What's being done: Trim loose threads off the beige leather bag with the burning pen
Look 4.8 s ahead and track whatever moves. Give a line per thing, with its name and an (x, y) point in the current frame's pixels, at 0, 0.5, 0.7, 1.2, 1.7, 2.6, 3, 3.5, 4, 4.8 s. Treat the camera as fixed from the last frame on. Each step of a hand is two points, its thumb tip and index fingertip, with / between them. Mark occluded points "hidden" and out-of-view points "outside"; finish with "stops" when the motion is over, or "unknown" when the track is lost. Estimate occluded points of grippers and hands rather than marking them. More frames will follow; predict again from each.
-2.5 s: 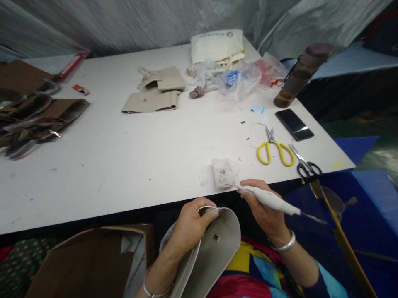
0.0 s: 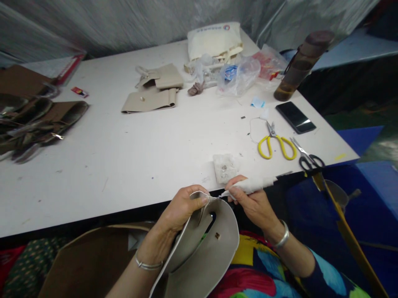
beige leather bag: (199, 251) (199, 251) (198, 252) (202, 264) outside outside outside outside outside outside
white thread-burning pen: (252, 185) (246, 184) (244, 183) (253, 228) (238, 252) (224, 257) (225, 258) (229, 259) (231, 255) (242, 249)
left hand: (213, 199)/(207, 199) (212, 199)/(207, 199) (212, 200)/(207, 200) (210, 204)/(205, 203) (207, 227)/(203, 228) (207, 238)/(208, 227) (208, 239)/(211, 226) (208, 237)/(205, 233) (211, 236)/(208, 233) (214, 231)/(208, 229)
right hand: (230, 187)/(228, 192) (224, 188)/(223, 192) (222, 187)/(221, 191) (221, 221)/(219, 214) (213, 242)/(213, 229) (204, 246)/(208, 240) (207, 242)/(207, 240) (214, 242)/(212, 241) (217, 238)/(216, 237) (226, 237)/(224, 232)

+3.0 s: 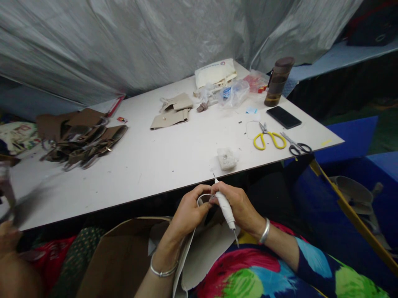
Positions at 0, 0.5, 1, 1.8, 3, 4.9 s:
beige leather bag: (205, 247) (206, 248) (207, 244) (211, 242) (199, 221) outside
white thread-burning pen: (226, 210) (229, 210) (231, 209) (238, 204) (212, 192) (238, 212)
left hand: (214, 202)/(216, 193) (214, 200)/(212, 198) (216, 199)/(214, 198) (218, 197)/(214, 197) (201, 263)/(211, 242) (116, 267)/(113, 269)
right hand: (212, 200)/(213, 198) (218, 201)/(216, 198) (220, 200)/(219, 197) (226, 198)/(224, 192) (212, 190)/(203, 184) (210, 207)/(209, 193)

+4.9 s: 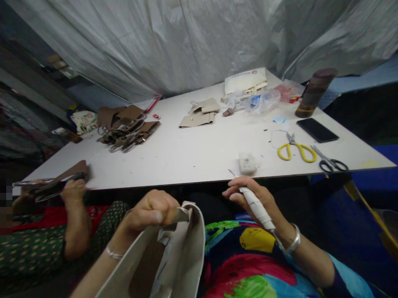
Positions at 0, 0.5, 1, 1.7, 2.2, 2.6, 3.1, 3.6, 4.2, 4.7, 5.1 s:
beige leather bag: (169, 257) (210, 235) (212, 231) (209, 232) (217, 232) (226, 225) (235, 216) (233, 210) stops
white thread-burning pen: (257, 208) (241, 217) (236, 215) (239, 214) (244, 212) (287, 197) (288, 170) (279, 171) (285, 167) (274, 175) (269, 176)
left hand: (158, 220)/(150, 225) (216, 198)/(203, 212) (214, 190)/(204, 208) (224, 210)/(230, 194) (226, 199)/(226, 199) unknown
right hand: (231, 198)/(230, 187) (228, 212)/(225, 202) (231, 207)/(225, 200) (226, 204)/(227, 198) (229, 197)/(230, 196) (262, 184)/(256, 182) (266, 163)/(267, 165) (258, 166)/(260, 166) (262, 165)/(260, 169) (254, 175)/(255, 179) (251, 175)/(255, 183)

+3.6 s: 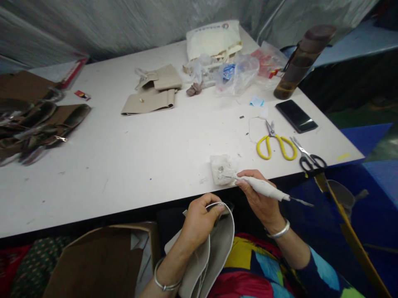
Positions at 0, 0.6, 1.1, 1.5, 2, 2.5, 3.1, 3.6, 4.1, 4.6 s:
beige leather bag: (207, 252) (207, 251) (209, 253) (211, 253) (208, 252) (206, 252) (206, 253) (208, 254) (209, 256) (212, 261)
white thread-burning pen: (264, 189) (272, 184) (258, 194) (251, 195) (272, 182) (261, 185) (260, 187) (252, 192) (248, 193) (250, 201)
left hand: (224, 206)/(223, 208) (223, 207)/(223, 208) (228, 208)/(228, 209) (228, 212)/(229, 216) (221, 208)/(221, 211) (220, 206)/(218, 207) (219, 209)/(220, 210) (221, 212)/(223, 213) (222, 215)/(223, 215) (225, 222)/(226, 222)
right hand: (236, 181)/(239, 178) (242, 182)/(240, 184) (233, 196)/(234, 199) (229, 197)/(234, 206) (244, 176)/(243, 179) (235, 178)/(236, 180) (236, 188)/(237, 196) (229, 197)/(231, 202) (227, 198)/(229, 202) (227, 211)/(230, 216)

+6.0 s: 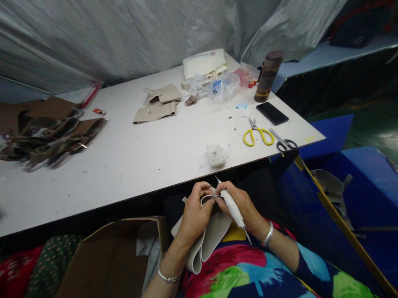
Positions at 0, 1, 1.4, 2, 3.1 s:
beige leather bag: (205, 233) (189, 226) (179, 228) (182, 225) (184, 245)
white thread-burning pen: (233, 209) (209, 200) (205, 202) (208, 203) (218, 233)
left hand: (212, 199)/(211, 188) (166, 200)/(168, 193) (163, 236)/(173, 225) (164, 233)/(164, 234) (156, 288)/(159, 292)
right hand: (217, 199)/(217, 195) (202, 195)/(197, 190) (193, 197)/(190, 193) (198, 195)/(195, 193) (197, 220)/(197, 213)

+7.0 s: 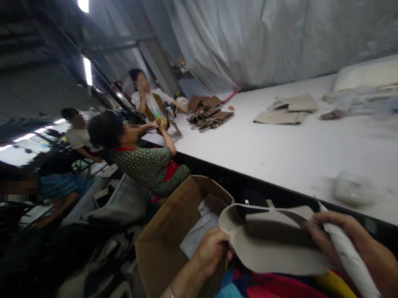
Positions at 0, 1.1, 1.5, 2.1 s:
white thread-burning pen: hidden (347, 261) (349, 264) (376, 275)

